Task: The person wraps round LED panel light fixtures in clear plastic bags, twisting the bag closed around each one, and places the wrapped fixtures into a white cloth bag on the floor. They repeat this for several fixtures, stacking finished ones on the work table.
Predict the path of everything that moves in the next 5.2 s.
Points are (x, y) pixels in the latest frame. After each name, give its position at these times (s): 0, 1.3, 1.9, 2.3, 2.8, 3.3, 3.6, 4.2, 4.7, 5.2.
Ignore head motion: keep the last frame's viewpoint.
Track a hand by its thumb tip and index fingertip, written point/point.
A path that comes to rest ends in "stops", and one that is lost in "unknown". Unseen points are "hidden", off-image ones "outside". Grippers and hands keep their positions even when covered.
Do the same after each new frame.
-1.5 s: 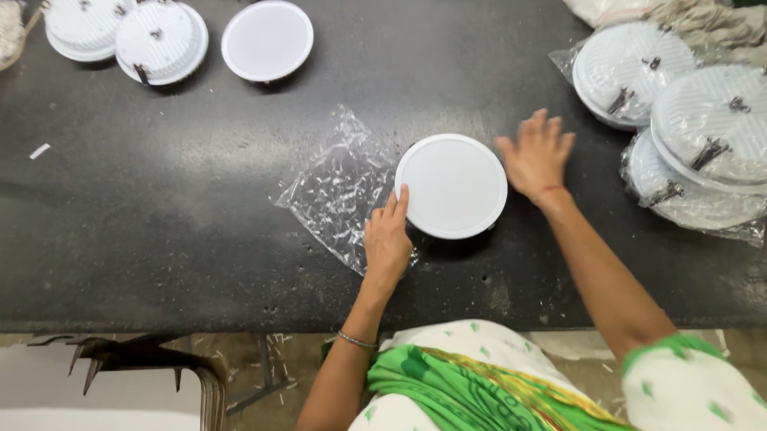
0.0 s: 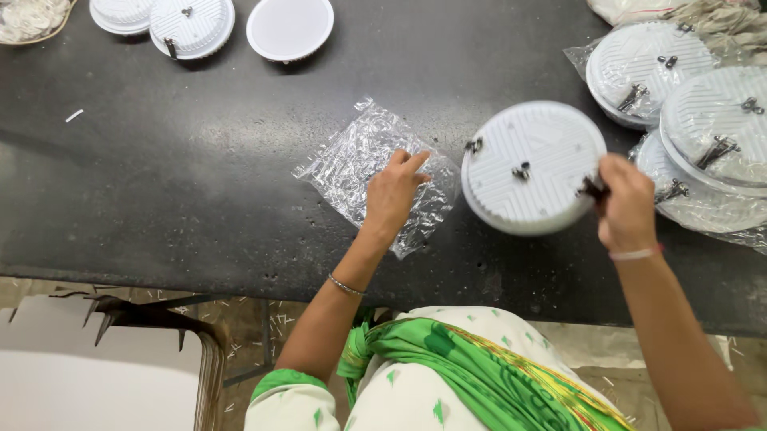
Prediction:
round white LED panel light: (533, 168) (448, 213) (434, 196) (444, 222) (453, 270) (459, 278) (459, 275) (453, 278) (459, 277) (554, 154)
clear plastic bag: (374, 174) (408, 200) (442, 214) (455, 202) (452, 254) (461, 264) (464, 264) (455, 270) (459, 274) (549, 154)
left hand: (425, 176)/(425, 151) (518, 218)/(514, 205) (447, 256)/(462, 233) (403, 183)/(406, 188) (415, 213)/(419, 218) (449, 212)/(435, 202) (481, 259)/(463, 224) (437, 235)/(452, 226) (413, 232)/(456, 226) (332, 224)/(337, 210)
right hand: (604, 154)/(590, 154) (508, 234)/(501, 224) (485, 208)/(479, 202) (610, 141)/(583, 142) (466, 240)/(449, 223) (461, 218)/(464, 235) (460, 222)/(445, 229) (458, 226)/(449, 232) (453, 248)/(455, 234) (586, 191)/(584, 179)

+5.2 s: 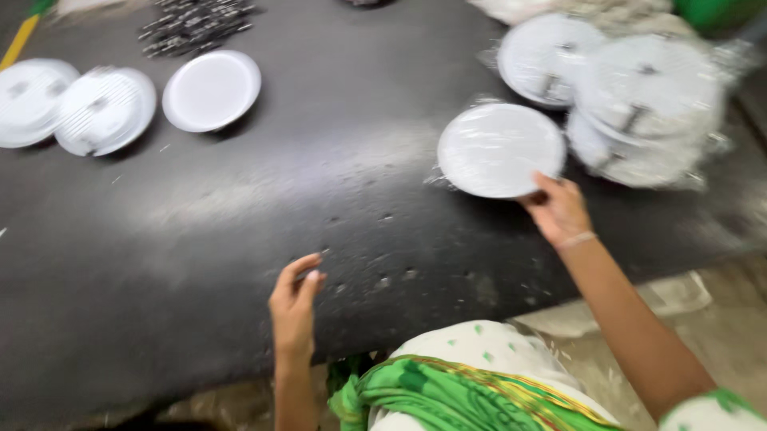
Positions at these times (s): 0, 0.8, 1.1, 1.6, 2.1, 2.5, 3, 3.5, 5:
round white LED panel light: (501, 150) (519, 149) stops
clear plastic bag: (496, 151) (513, 150) stops
round white LED panel light: (212, 91) (205, 87) (258, 119) (387, 233) (376, 233) (379, 205) stops
white cloth sack: (641, 302) (641, 302) (641, 302) (641, 302) (641, 302) (641, 302) (614, 300) (633, 365) (655, 319)
left hand: (313, 277)/(314, 260) (217, 100)/(224, 102) (258, 146)/(254, 151) (332, 274)/(347, 274) (339, 265)/(335, 262) (382, 216)/(365, 194) (639, 325)/(633, 299) (596, 320)/(631, 300) (700, 299)/(662, 231)
right hand: (538, 174)/(533, 163) (615, 249)/(617, 243) (528, 223)/(519, 219) (347, 296)/(330, 256) (451, 249)/(474, 208) (653, 294)/(675, 276) (607, 327)/(617, 341) (635, 393)/(629, 396) outside

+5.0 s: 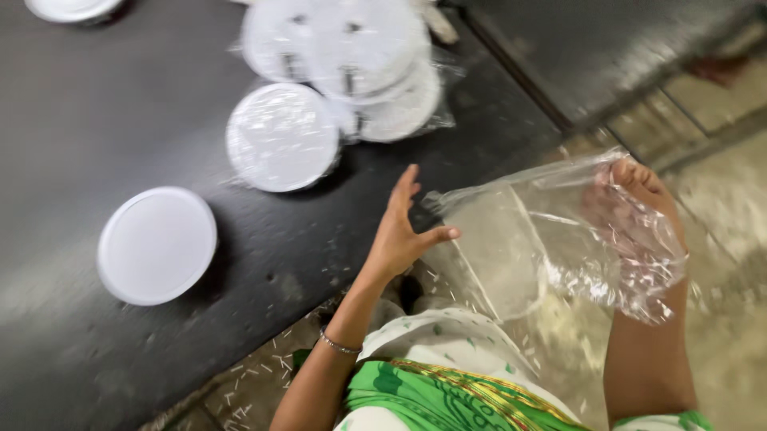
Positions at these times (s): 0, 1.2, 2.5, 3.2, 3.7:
round white LED panel light: (157, 245) (157, 245) (157, 245) (157, 245) (190, 199)
clear plastic bag: (563, 233) outside (62, 380) (51, 375) (51, 375)
left hand: (452, 229)/(417, 175) outside (1, 430)/outside (139, 321)/(71, 312) (127, 304)/(100, 292)
right hand: (626, 170)/(614, 184) outside (140, 341)/(108, 297) (196, 302)/(163, 281) (208, 170)/(214, 172)

